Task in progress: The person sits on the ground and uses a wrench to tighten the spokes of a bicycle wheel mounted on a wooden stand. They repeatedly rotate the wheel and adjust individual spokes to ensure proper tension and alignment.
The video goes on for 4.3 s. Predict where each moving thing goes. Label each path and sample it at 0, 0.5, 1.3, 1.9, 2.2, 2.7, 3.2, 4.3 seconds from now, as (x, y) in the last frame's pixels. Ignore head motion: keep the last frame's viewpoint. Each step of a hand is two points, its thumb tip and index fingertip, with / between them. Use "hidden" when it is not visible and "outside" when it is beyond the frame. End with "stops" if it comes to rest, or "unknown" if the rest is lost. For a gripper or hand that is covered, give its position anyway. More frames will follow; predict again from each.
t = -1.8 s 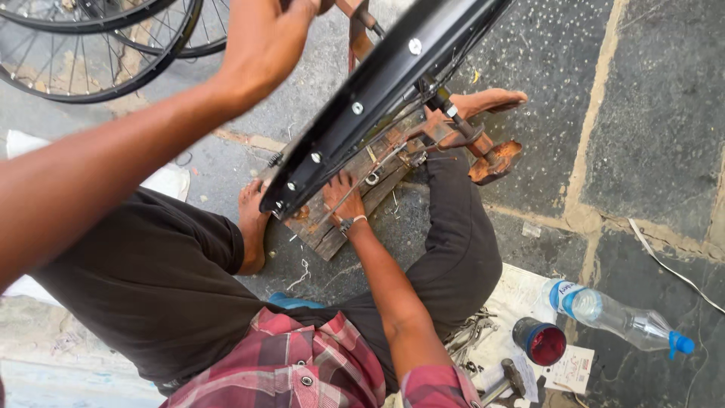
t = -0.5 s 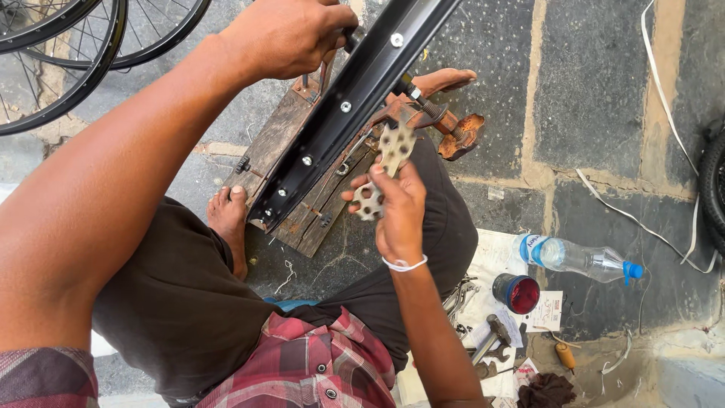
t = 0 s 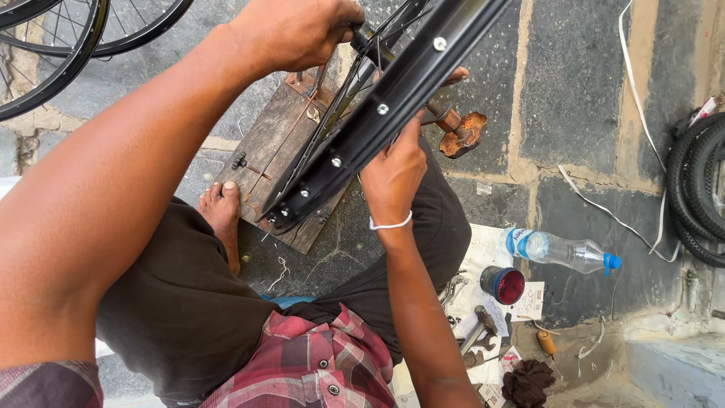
black spoked bicycle wheel: (385, 91) (390, 90) (396, 86) (405, 87) (399, 88) (404, 89) hidden (364, 82)
flat multi-hole metal spanner: (398, 165) (413, 160) hidden hidden hidden (364, 218) (318, 222) (318, 222)
left hand: (350, 36)/(350, 27) (351, 39)/(351, 29) (349, 50)/(331, 59) (359, 23)/(360, 69) outside/(351, 31) outside/(340, 10) unknown
right hand: (382, 125)/(400, 110) (410, 124)/(412, 106) (399, 127)/(414, 112) (465, 46)/(487, 21) (464, 49)/(481, 21) (372, 209)/(368, 208) (422, 102)/(447, 69) (417, 101)/(419, 100)

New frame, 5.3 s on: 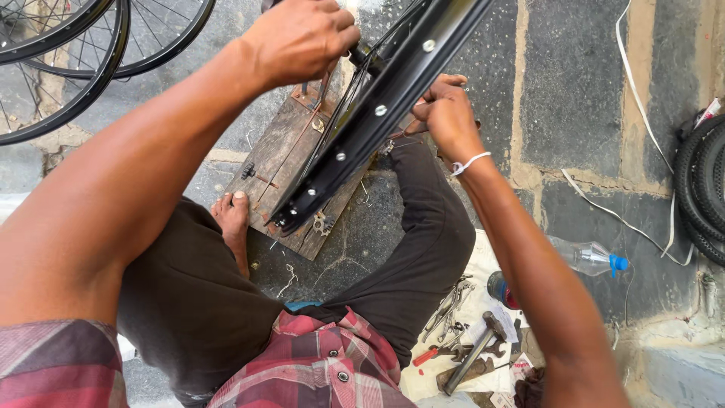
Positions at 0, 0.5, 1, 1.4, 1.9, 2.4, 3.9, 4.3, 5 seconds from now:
black spoked bicycle wheel: (379, 91) (348, 94) (336, 87) (327, 82) (328, 87) (333, 93) (333, 100) (343, 102) (397, 87)
small round metal spoke wrench: (338, 174) (338, 174) (338, 174) (335, 188) (339, 205) hidden hidden hidden (470, 320)
right hand: (417, 103)/(413, 104) (351, 150)/(345, 131) (338, 186)/(339, 177) (328, 187)/(338, 182) (328, 186)/(329, 197) (304, 172)/(325, 195) (304, 168)/(323, 193) (304, 167)/(323, 192) (320, 190)/(340, 157)

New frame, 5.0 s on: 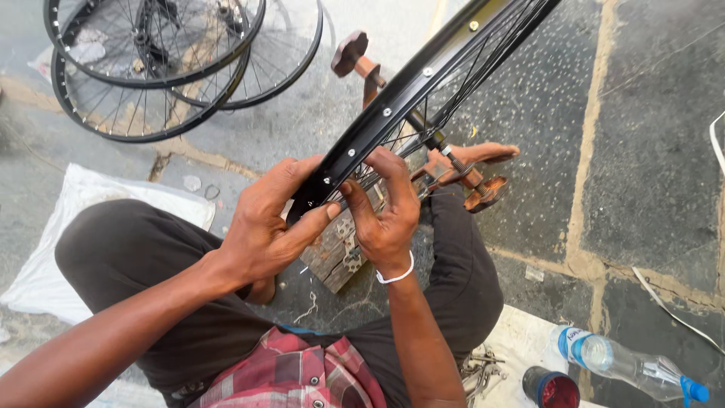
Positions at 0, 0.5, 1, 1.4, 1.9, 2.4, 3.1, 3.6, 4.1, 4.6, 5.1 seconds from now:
black spoked bicycle wheel: (417, 104) (427, 69) (426, 67) (424, 67) (429, 70) (416, 76) (415, 86) (422, 79) (430, 83) (427, 77) (428, 66)
small round metal spoke wrench: (360, 181) hidden hidden hidden (348, 125) (369, 140) (395, 158) (384, 138) (369, 131) (353, 124) (359, 119)
left hand: (330, 211)/(326, 160) (358, 179)/(342, 136) (353, 179)/(343, 119) (359, 178)/(356, 115) (362, 174)/(349, 118) (358, 169)/(343, 128) (356, 186)/(338, 113) (360, 174)/(349, 109) (368, 178)/(361, 119) (366, 166)/(358, 113) (373, 164)/(367, 99)
right hand: (340, 182)/(361, 156) (349, 163)/(352, 109) (341, 145)/(367, 121) (367, 150)/(381, 123) (340, 155)/(367, 142) (363, 151)/(358, 110) (390, 168)/(400, 150) (385, 151)/(395, 123) (359, 145)/(388, 122) (342, 141)/(381, 129) (374, 133)/(393, 107)

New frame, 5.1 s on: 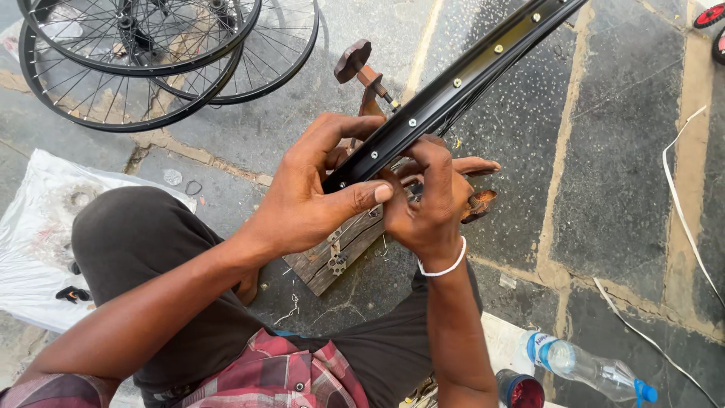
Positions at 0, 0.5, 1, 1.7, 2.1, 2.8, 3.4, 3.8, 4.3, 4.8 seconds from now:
black spoked bicycle wheel: (442, 102) (451, 107) (439, 106) (432, 117) (433, 114) (431, 117) (447, 112) (447, 111) (466, 104) (415, 128)
small round metal spoke wrench: (370, 147) (378, 144) (391, 169) (407, 200) (390, 182) (359, 149) (384, 188) (382, 172) (381, 151) (428, 183)
left hand: (385, 195)/(381, 129) (388, 197)/(376, 131) (383, 195)/(369, 146) (378, 209)/(359, 129) (371, 199)/(360, 143) (373, 201)/(361, 140) (382, 204)/(363, 147) (376, 206)/(368, 148) (385, 207)/(377, 143) (359, 188)/(350, 148)
right hand: (382, 160)/(404, 137) (366, 162)/(396, 151) (374, 170)/(388, 138) (396, 199)/(413, 177) (386, 190)/(383, 140) (362, 167)/(389, 153) (364, 164)/(397, 150) (381, 182)/(388, 142) (369, 181)/(396, 165) (411, 203)/(420, 194)

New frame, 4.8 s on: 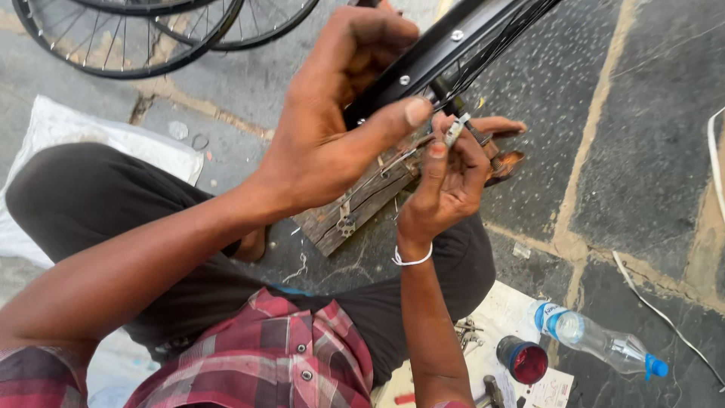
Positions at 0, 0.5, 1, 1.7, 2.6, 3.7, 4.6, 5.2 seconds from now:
black spoked bicycle wheel: (453, 51) (393, 86) (398, 89) (400, 89) (412, 69) (463, 30) (488, 20) (486, 13)
left hand: (377, 128)/(367, 77) (231, 126)/(247, 135) (303, 179)/(296, 168) (324, 180)/(313, 158) (364, 138)/(347, 92) (365, 148)/(348, 73) (389, 150)/(399, 66) (385, 138)/(364, 63)
right hand: (433, 153)/(445, 143) (364, 167)/(368, 188) (354, 156)/(370, 186) (356, 157)/(367, 186) (359, 158)/(368, 183) (371, 124)/(380, 74) (386, 121)/(408, 95) (371, 95)/(401, 68)

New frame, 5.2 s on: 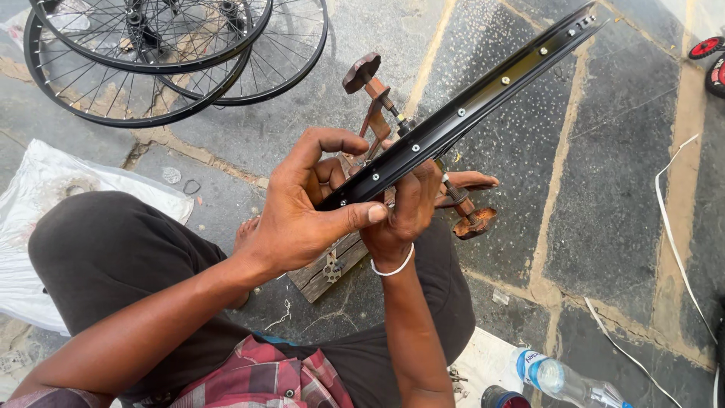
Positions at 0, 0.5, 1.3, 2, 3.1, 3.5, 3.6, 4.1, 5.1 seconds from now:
black spoked bicycle wheel: (453, 119) (451, 124) (454, 123) (452, 118) (456, 121) (451, 123) (442, 123) (452, 124) (429, 149)
small round metal spoke wrench: hidden (374, 198) (393, 187) hidden hidden hidden hidden hidden (354, 269)
left hand: (377, 210)/(360, 151) (364, 210)/(358, 139) (374, 218)/(363, 155) (387, 208)/(378, 155) (375, 215)/(367, 155) (372, 220)/(370, 158) (371, 220)/(368, 160) (391, 205)/(399, 138) (320, 204)/(306, 204)
right hand: (364, 174)/(389, 154) (377, 197)/(387, 179) (397, 190)/(407, 159) (383, 168)/(402, 140) (392, 188)/(405, 159) (383, 194)/(390, 143) (370, 196)/(384, 149) (384, 193)/(406, 166) (358, 273)/(352, 272)

